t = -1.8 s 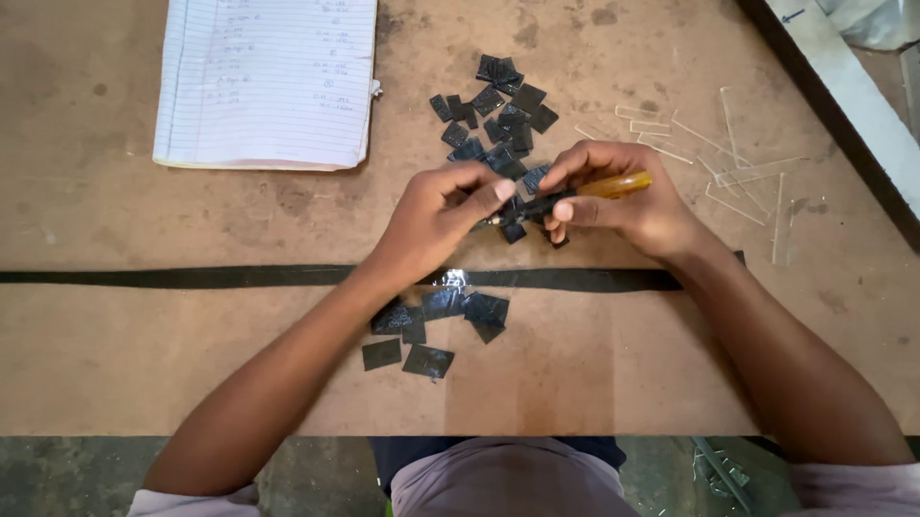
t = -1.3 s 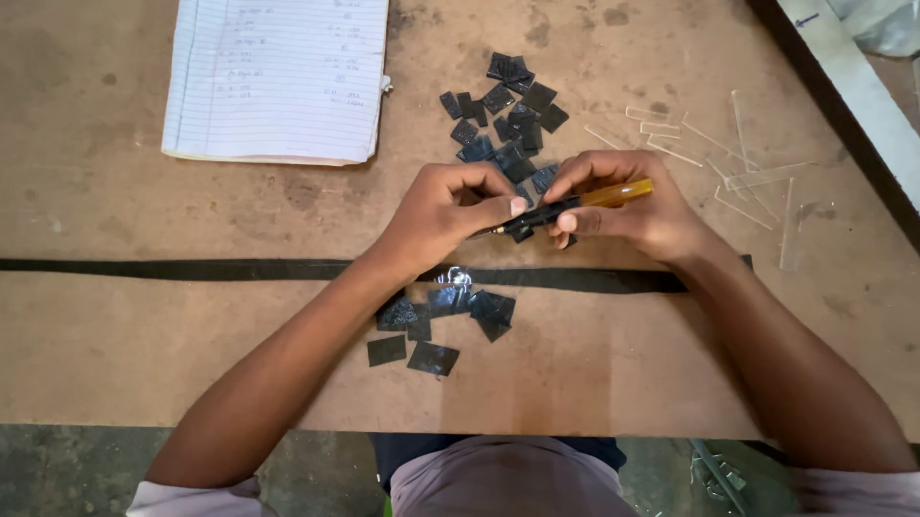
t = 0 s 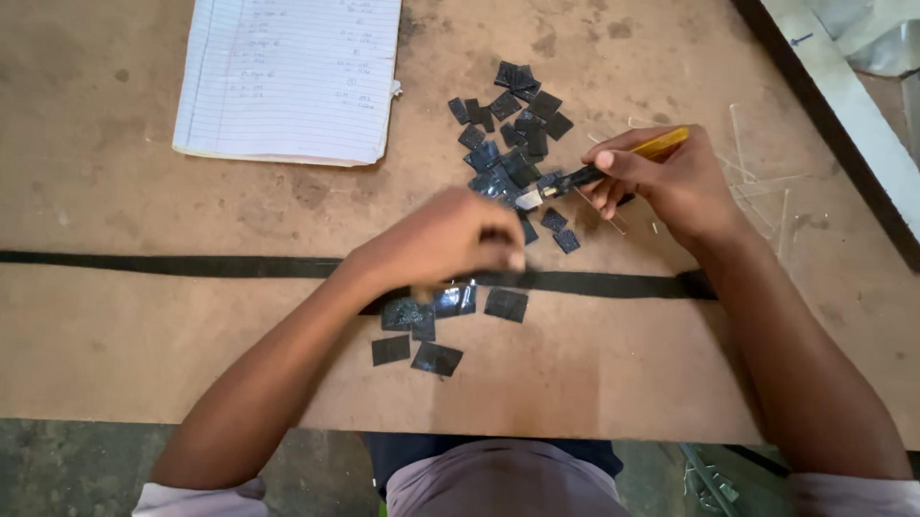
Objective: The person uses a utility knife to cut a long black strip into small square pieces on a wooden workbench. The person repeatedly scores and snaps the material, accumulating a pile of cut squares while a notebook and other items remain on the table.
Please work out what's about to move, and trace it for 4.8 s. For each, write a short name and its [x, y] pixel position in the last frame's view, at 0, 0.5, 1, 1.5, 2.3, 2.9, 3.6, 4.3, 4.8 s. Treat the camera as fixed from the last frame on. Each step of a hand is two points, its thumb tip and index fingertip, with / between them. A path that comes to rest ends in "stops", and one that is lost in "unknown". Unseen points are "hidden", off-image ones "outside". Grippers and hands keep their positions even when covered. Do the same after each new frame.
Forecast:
cutter with black and amber handle: [604, 168] [590, 156] [591, 160] [617, 136] [613, 143] [615, 142] [609, 164] [609, 157] [642, 135]
black rectangular piece: [515, 273] [518, 186] [514, 188] hidden hidden hidden hidden hidden hidden
black rectangular piece: [506, 304] [506, 304] [506, 304] [508, 303] [551, 274] [515, 167] [528, 186] [509, 181] hidden
left hand: [498, 267]/[492, 264] [519, 201]/[509, 170] [520, 194]/[496, 178] [486, 345]/[518, 300] [541, 279]/[548, 268] [502, 175]/[503, 168] [501, 196]/[505, 181] [498, 194]/[490, 186] [511, 185]/[490, 170]
right hand: [603, 157]/[594, 162] [617, 127]/[585, 153] [624, 122]/[594, 158] [645, 123]/[616, 110] [640, 130]/[604, 133] [645, 127]/[607, 133] [628, 145]/[592, 163] [645, 139]/[610, 153] [683, 114]/[641, 128]

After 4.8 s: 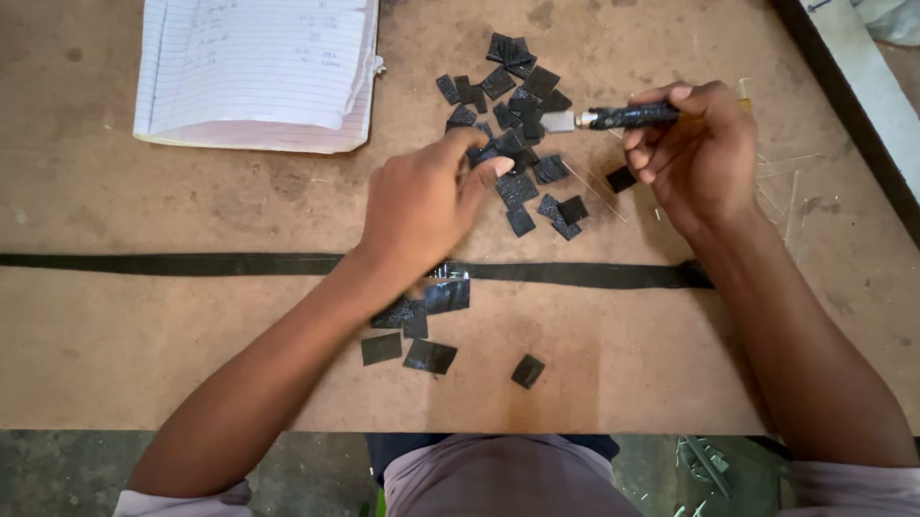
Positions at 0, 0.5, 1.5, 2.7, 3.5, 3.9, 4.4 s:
cutter with black and amber handle: [643, 115] [643, 107] [642, 113] [630, 124] [632, 99] [627, 113] [619, 112]
glossy black rectangular piece: [447, 296] hidden hidden [547, 151] [560, 135] [552, 147] [528, 150]
left hand: [502, 170]/[479, 153] [529, 373]/[521, 347] [465, 313]/[470, 309] [510, 173]/[539, 128] [514, 165]/[554, 116] [509, 165]/[543, 123] [503, 172]/[534, 134]
right hand: [687, 92]/[642, 108] [685, 85]/[641, 98] [679, 96]/[641, 106] [663, 101]/[624, 123] [677, 70]/[636, 93] [669, 76]/[628, 113] [670, 84]/[635, 110]

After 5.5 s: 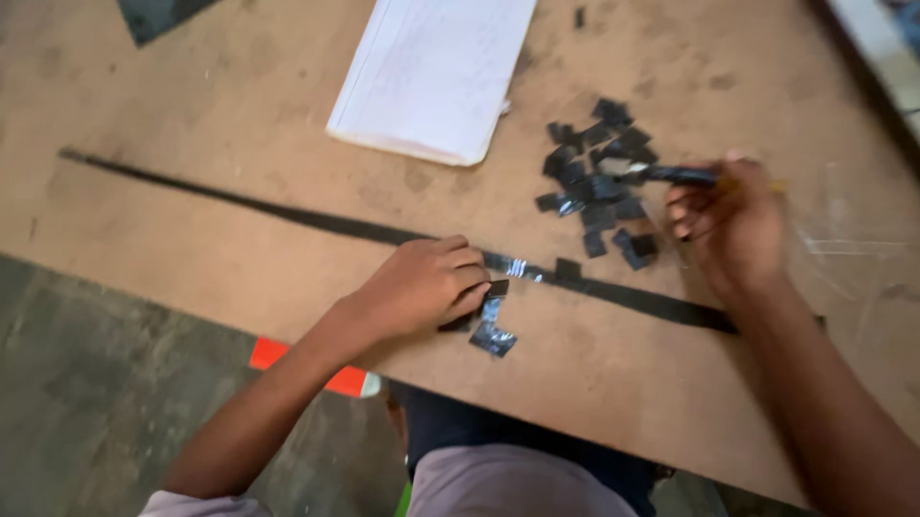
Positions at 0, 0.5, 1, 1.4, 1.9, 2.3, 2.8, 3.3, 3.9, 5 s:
cutter with black and amber handle: [690, 177] [677, 190] [680, 201] [659, 225] [649, 240] [669, 219] [643, 245] [640, 236] [646, 240] [663, 223]
glossy black rectangular piece: [460, 317] [584, 211] [574, 209] [575, 235] [567, 231] [572, 230] [564, 235] stops
left hand: [483, 290]/[477, 283] [580, 194]/[577, 186] [556, 241]/[564, 233] [560, 254]/[560, 222] [558, 244]/[558, 214] [558, 237]/[567, 217] [544, 243]/[560, 218] [544, 246]/[556, 225] stops
right hand: [736, 157]/[690, 173] [722, 159]/[685, 178] [707, 178]/[671, 194] [669, 214]/[650, 218] [661, 228]/[648, 225] [688, 199]/[661, 210] [650, 241]/[637, 233] [657, 238]/[637, 234] [661, 235]/[641, 230] [683, 219]/[662, 216]

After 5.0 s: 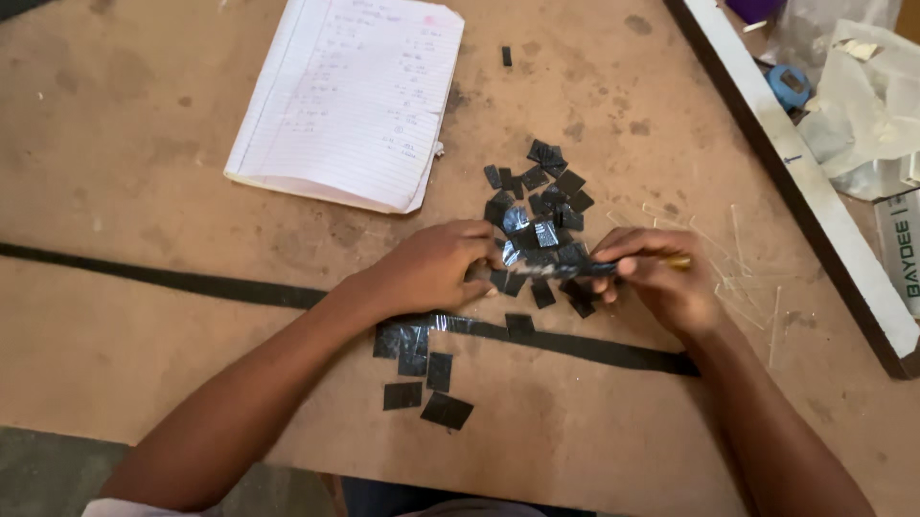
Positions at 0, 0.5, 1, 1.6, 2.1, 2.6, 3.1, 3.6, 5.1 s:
cutter with black and amber handle: [601, 267] [629, 252] [628, 257] [618, 262] [611, 261] [622, 238] [584, 287] [571, 271] [567, 274]
black rectangular piece: [413, 352] [413, 352] [413, 352] [413, 352] [413, 352] [413, 357] [482, 283] [489, 293] [487, 298]
small black square piece: [519, 325] [515, 324] [517, 285] [507, 287] [507, 287] [507, 287] hidden hidden hidden
left hand: [490, 295]/[491, 270] [511, 334]/[519, 292] [515, 303]/[491, 294] [447, 260]/[438, 243] [412, 379]/[409, 328] [409, 385]/[399, 339] [490, 264]/[494, 253] [469, 291]/[469, 286] [464, 291]/[481, 285]
right hand: [619, 263]/[599, 259] [660, 247]/[634, 247] [657, 249]/[631, 251] [635, 250]/[612, 256] [613, 255]/[595, 253] [635, 230]/[614, 229] [592, 279]/[576, 283] [589, 268]/[565, 259] [584, 271]/[566, 266]

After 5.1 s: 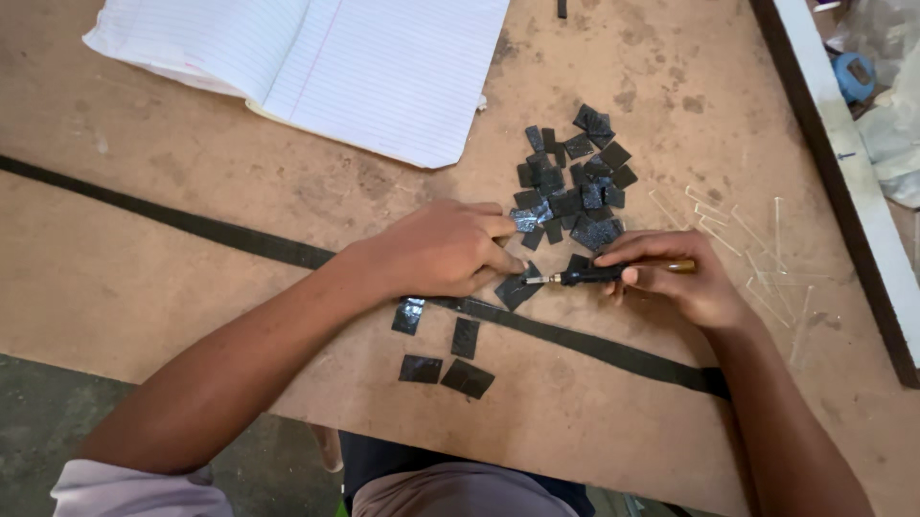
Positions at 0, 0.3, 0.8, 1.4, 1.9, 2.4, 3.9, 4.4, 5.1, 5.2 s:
cutter with black and amber handle: [609, 273] [630, 275] [619, 274] [616, 280] [606, 294] [599, 298] [603, 310] [607, 286] [651, 260] [646, 257]
black rectangular piece: [519, 286] [519, 286] [519, 286] [519, 286] [519, 286] [519, 286] [519, 286] [532, 259] hidden hidden
left hand: [497, 280]/[516, 275] [498, 281]/[516, 277] [501, 282]/[517, 276] [499, 280]/[514, 277] [492, 285]/[519, 256] [498, 287]/[524, 252] [483, 303]/[529, 246] [471, 253]/[504, 255] [449, 319]/[433, 288] [434, 334]/[435, 295]
right hand: [631, 273]/[608, 264] [636, 274]/[611, 260] [632, 275]/[614, 262] [634, 284]/[615, 269] [617, 295]/[600, 284] [611, 294]/[592, 286] [610, 319]/[595, 303] [611, 293]/[593, 277] [650, 258]/[632, 248] [648, 255]/[635, 244]

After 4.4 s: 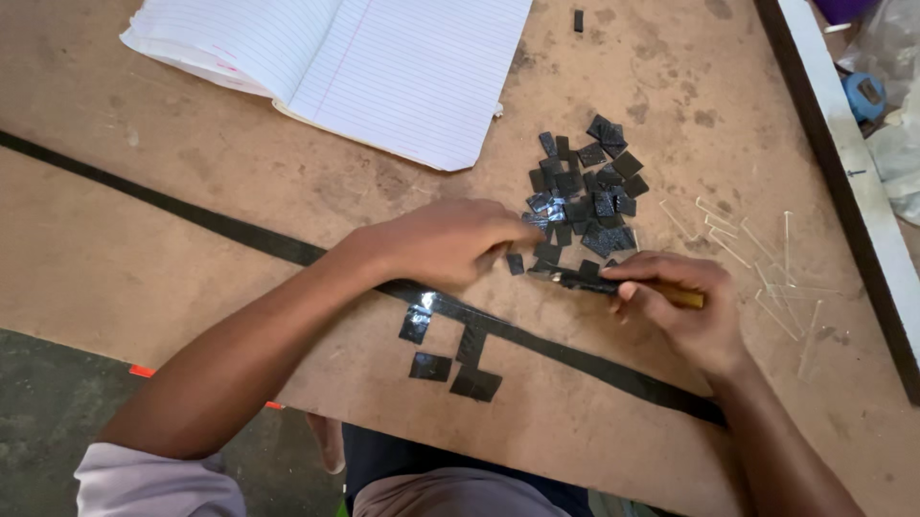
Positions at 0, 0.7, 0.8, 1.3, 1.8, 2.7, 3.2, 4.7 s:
cutter with black and amber handle: [618, 287] [663, 263] [658, 260] [652, 264] [661, 258] [611, 267] [607, 268] [652, 267]
narrow black rectangular piece: [471, 345] [471, 345] [471, 345] [477, 344] [529, 266] [533, 255] [531, 255] [541, 260]
left hand: [486, 249]/[518, 254] [463, 313]/[448, 282] [448, 327]/[450, 289] [456, 364]/[477, 345] [526, 262]/[540, 258] [508, 254]/[524, 249] [504, 254]/[525, 249] [527, 285]/[517, 252]
right hand: [622, 294]/[605, 278] [662, 261]/[644, 251] [660, 258]/[648, 247] [663, 261]/[648, 248] [680, 247]/[653, 239] [608, 264]/[599, 251] [604, 262]/[593, 250] [654, 259]/[641, 252]

